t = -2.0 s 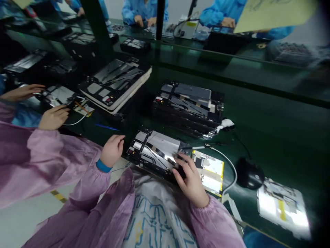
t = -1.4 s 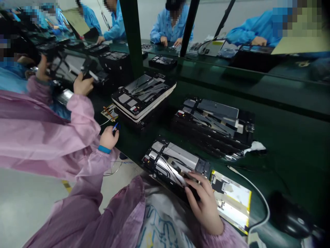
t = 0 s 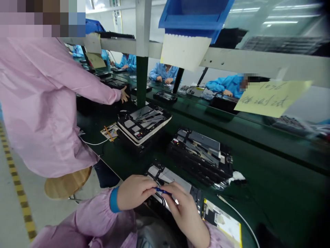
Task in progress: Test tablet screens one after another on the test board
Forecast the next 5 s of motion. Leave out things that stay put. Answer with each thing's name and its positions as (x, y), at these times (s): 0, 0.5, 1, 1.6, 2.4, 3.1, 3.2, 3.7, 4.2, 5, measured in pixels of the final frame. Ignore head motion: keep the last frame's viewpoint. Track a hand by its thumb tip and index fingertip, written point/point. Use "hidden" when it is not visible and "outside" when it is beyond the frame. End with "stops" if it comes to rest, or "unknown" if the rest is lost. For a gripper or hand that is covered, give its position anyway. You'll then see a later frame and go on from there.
tablet screen assembly: (173, 186) (173, 186) (173, 186) (173, 189) (296, 209) (209, 126) stops
tablet screen assembly: (202, 149) (202, 149) (202, 149) (202, 149) (202, 149) (202, 149) (202, 149) (204, 145) (176, 198) (171, 189)
blue pen: (162, 191) (150, 190) (118, 162) (131, 151) stops
left hand: (157, 189)/(156, 193) (150, 192)/(148, 193) (121, 159)/(119, 149) (151, 172)/(150, 169) (173, 169)/(175, 167) (170, 156)/(171, 159) (168, 152)/(169, 154) (178, 142)/(175, 133) (149, 186)/(146, 181) (156, 174)/(150, 170)
right hand: (166, 193)/(159, 190) (152, 190)/(150, 194) (155, 188)/(155, 169) (196, 206)/(196, 214) outside (243, 132)/(242, 132) (244, 139)/(244, 137) (235, 163)/(236, 156) (202, 233)/(206, 216) (183, 203)/(179, 200)

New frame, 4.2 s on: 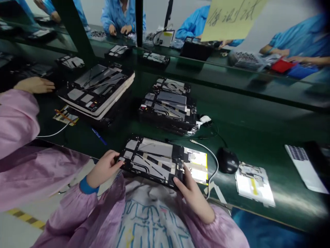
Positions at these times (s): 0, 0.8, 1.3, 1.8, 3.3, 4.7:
tablet screen assembly: (153, 161) (149, 154) (146, 148) (159, 153) (149, 147) (149, 147)
left hand: (123, 160)/(121, 157) (130, 148)/(123, 146) unknown
right hand: (175, 178)/(179, 163) (159, 162)/(156, 161) (182, 164)/(170, 159) (198, 155)/(185, 154) (206, 161)/(199, 154) (192, 167)/(189, 156)

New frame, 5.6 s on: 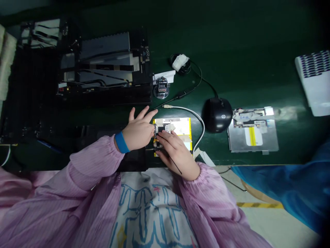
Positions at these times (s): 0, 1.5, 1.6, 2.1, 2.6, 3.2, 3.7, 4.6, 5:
left hand: (151, 132)/(150, 138) (168, 158)/(177, 147) (161, 154)/(168, 148) (152, 147)/(156, 145) (152, 140)/(150, 142) (151, 140)/(149, 144) (150, 142)/(150, 143) (150, 142)/(151, 143) (150, 142)/(152, 142)
right hand: (157, 151)/(155, 137) (172, 152)/(169, 150) (173, 150)/(171, 149) (164, 150)/(160, 141) (163, 150)/(160, 141) (162, 151)/(158, 141) (160, 152)/(157, 140) stops

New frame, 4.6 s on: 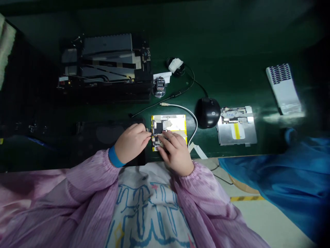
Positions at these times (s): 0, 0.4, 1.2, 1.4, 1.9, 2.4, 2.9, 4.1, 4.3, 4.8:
tablet screen assembly: (107, 141) (107, 141) (107, 141) (107, 141) (108, 144) (99, 150) (102, 152) (98, 158) stops
left hand: (150, 136)/(151, 138) (150, 136)/(152, 136) (149, 135)/(149, 138) (151, 138)/(152, 135) (79, 137)/(71, 132) (55, 138)/(70, 133) (54, 146)/(73, 128) (50, 161)/(68, 131) (51, 160)/(68, 130) unknown
right hand: (158, 147)/(157, 136) (158, 147)/(158, 136) (157, 147)/(156, 136) (157, 147)/(156, 136) (156, 143)/(158, 130) (155, 134)/(161, 123) (113, 190)/(98, 179) (83, 166)/(67, 136) (86, 167)/(66, 138) (18, 245)/outside

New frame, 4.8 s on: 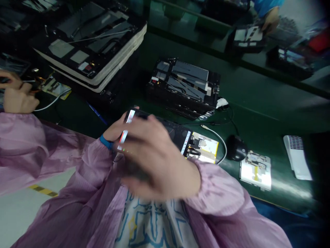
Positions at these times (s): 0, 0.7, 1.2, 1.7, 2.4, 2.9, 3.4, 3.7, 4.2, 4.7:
clear protective film: hidden hidden hidden (149, 141) (200, 158) (182, 156) (162, 158) (165, 163) (195, 145) (213, 137)
right hand: (122, 175)/(117, 147) (138, 131)/(137, 103) (139, 132)/(133, 106) (137, 108)/(134, 109) (216, 150)/(218, 150) (203, 156)/(203, 156) (169, 191)/(151, 182) (165, 203)/(145, 194) (252, 145)/(240, 142) (293, 117)/(271, 113)

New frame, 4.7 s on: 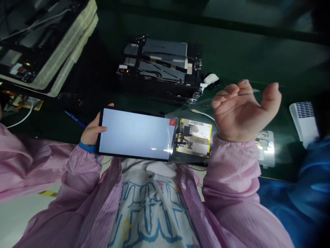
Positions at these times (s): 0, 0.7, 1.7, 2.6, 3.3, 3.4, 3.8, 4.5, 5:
white USB cable: (205, 115) (205, 115) (205, 115) (205, 115) (205, 115) (205, 115) (205, 115) (216, 116) (238, 127)
clear protective film: (195, 125) (160, 152) (136, 135) hidden hidden hidden hidden hidden hidden
left hand: (109, 126)/(111, 105) (103, 127)/(112, 108) (80, 124)/(111, 106) (79, 122)/(111, 106) (84, 121)/(112, 107) (84, 121)/(113, 107) (84, 119)/(113, 107) (94, 108)/(109, 104) (100, 105)/(107, 99)
right hand: (280, 87)/(255, 86) (203, 148)/(201, 130) (129, 153)/(121, 141) (168, 153)/(176, 127) (156, 156)/(159, 136) (148, 161)/(142, 147) (147, 158)/(136, 152) (197, 109)/(195, 108) (188, 139)/(187, 139)

